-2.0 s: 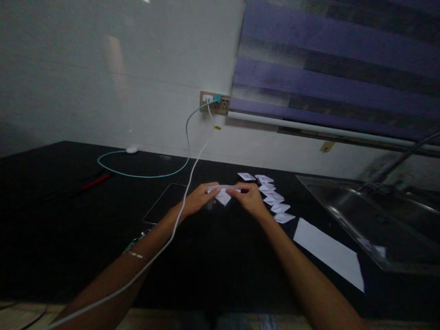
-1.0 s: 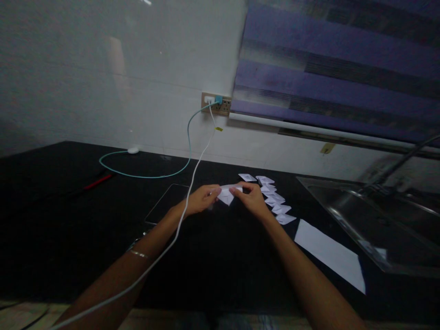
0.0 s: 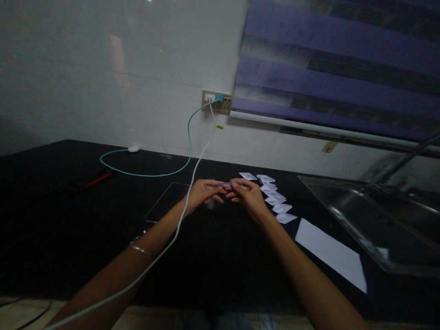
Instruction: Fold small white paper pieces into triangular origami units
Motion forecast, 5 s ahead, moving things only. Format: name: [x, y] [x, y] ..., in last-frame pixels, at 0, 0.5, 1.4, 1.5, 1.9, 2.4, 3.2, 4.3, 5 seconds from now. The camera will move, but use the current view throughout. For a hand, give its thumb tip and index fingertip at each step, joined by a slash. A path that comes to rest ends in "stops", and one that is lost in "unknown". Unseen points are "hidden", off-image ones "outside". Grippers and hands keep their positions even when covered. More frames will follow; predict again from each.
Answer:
left hand: [224, 188]/[227, 184] [225, 185]/[226, 183] [219, 180]/[221, 184] [220, 180]/[221, 184] [223, 183]/[225, 186] [223, 184]/[221, 170] [226, 184]/[220, 203] [219, 176]/[216, 193] [215, 177]/[213, 180]
right hand: [234, 183]/[231, 181] [234, 185]/[231, 184] [234, 187]/[229, 186] [235, 186]/[230, 185] [237, 183]/[232, 186] [235, 182]/[234, 182] [230, 185]/[233, 185] [224, 190]/[228, 186] [227, 190]/[221, 188]

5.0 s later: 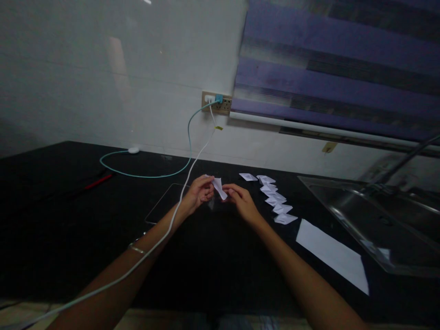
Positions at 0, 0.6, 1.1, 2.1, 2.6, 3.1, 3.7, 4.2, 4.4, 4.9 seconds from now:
folded white origami paper: [219, 187] [219, 184] [221, 179] [219, 178] [221, 179] [215, 188] [221, 200] [224, 200] [224, 199] [224, 207]
left hand: [215, 178]/[213, 181] [216, 178]/[214, 181] [228, 189]/[223, 194] [227, 185]/[221, 194] [220, 176]/[219, 186] [218, 180]/[218, 188] [225, 194]/[227, 200] [226, 199]/[226, 199] [226, 194]/[225, 197] [225, 201]/[222, 205]
right hand: [227, 191]/[221, 189] [227, 195]/[225, 191] [228, 191]/[233, 189] [228, 188]/[228, 189] [230, 188]/[229, 192] [225, 191]/[220, 195] [228, 189]/[226, 192] [228, 189]/[226, 190] [228, 189]/[225, 192] [230, 197]/[227, 198]

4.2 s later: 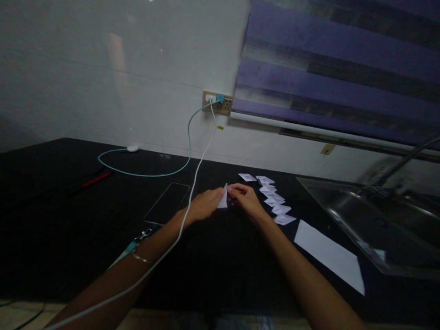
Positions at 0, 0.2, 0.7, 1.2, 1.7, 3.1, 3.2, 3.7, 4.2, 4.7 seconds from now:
left hand: [225, 199]/[225, 200] [225, 194]/[224, 197] [225, 201]/[221, 205] [225, 194]/[223, 205] [221, 193]/[220, 197] [225, 204]/[229, 199] [225, 201]/[228, 198] [226, 188]/[223, 188] [223, 188]/[231, 197] [225, 192]/[228, 198]
right hand: [228, 189]/[226, 190] [227, 189]/[225, 192] [229, 197]/[227, 198] [230, 198]/[228, 199] [228, 190]/[225, 188] [229, 188]/[227, 189] [228, 187]/[225, 188] [232, 189]/[229, 187] [226, 195]/[222, 191] [231, 189]/[228, 190]

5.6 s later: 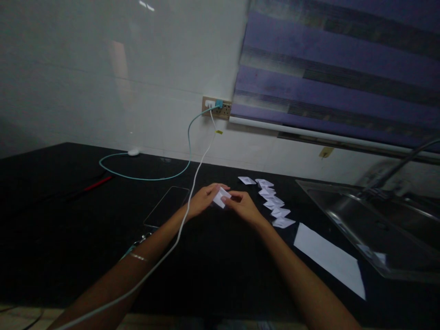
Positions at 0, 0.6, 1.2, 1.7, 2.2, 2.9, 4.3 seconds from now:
left hand: [221, 187]/[228, 189] [225, 195]/[218, 208] [221, 192]/[211, 209] [219, 189]/[221, 192] [219, 190]/[220, 188] [223, 191]/[223, 191] [225, 193]/[225, 196]
right hand: [224, 198]/[220, 198] [226, 197]/[223, 196] [224, 199]/[223, 196] [229, 197]/[227, 186] [232, 191]/[229, 189] [231, 191]/[229, 190] [226, 195]/[228, 189]

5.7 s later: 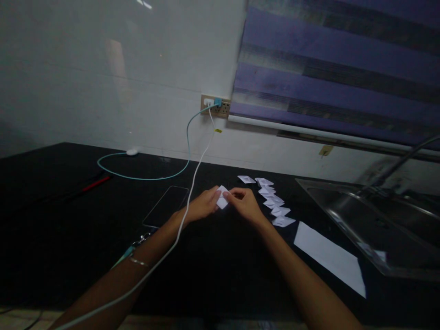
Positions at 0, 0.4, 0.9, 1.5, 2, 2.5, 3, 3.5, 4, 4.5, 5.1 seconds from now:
folded white origami paper: [223, 198] [224, 197] [225, 198] [225, 189] [227, 187] [225, 191] [225, 189] [223, 193] [224, 194] [223, 197] [223, 193]
left hand: [224, 191]/[223, 199] [226, 193]/[225, 199] [223, 194]/[223, 202] [222, 184]/[226, 193] [223, 190]/[224, 189] [222, 188]/[225, 184] [222, 190]/[223, 181] [218, 191]/[221, 190] [225, 187]/[221, 199] [224, 193]/[219, 201] [228, 196]/[219, 212]
right hand: [225, 193]/[225, 199] [225, 194]/[225, 200] [226, 195]/[227, 203] [229, 191]/[223, 186] [232, 188]/[228, 184] [230, 191]/[227, 184] [232, 190]/[229, 183] [229, 194]/[226, 190] [230, 195]/[225, 191] [226, 194]/[225, 192] [227, 191]/[227, 189]

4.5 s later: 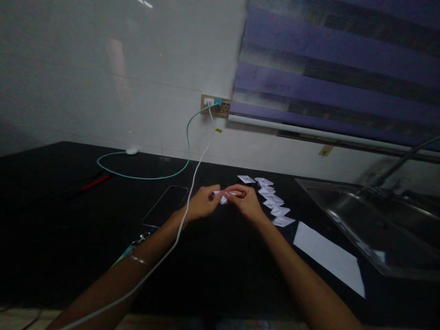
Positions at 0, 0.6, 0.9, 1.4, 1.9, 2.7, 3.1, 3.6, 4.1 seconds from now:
left hand: [224, 193]/[219, 201] [228, 196]/[219, 212] [222, 185]/[219, 199] [223, 187]/[222, 194] [225, 192]/[222, 199] [225, 194]/[224, 190] [225, 189]/[229, 200] [225, 199]/[221, 212] [222, 191]/[224, 206]
right hand: [226, 194]/[225, 192] [227, 191]/[227, 189] [231, 188]/[229, 187] [219, 201]/[219, 198] [222, 205]/[221, 203] [226, 196]/[222, 191] [230, 195]/[224, 192] [221, 196]/[220, 197] [226, 191]/[224, 193]

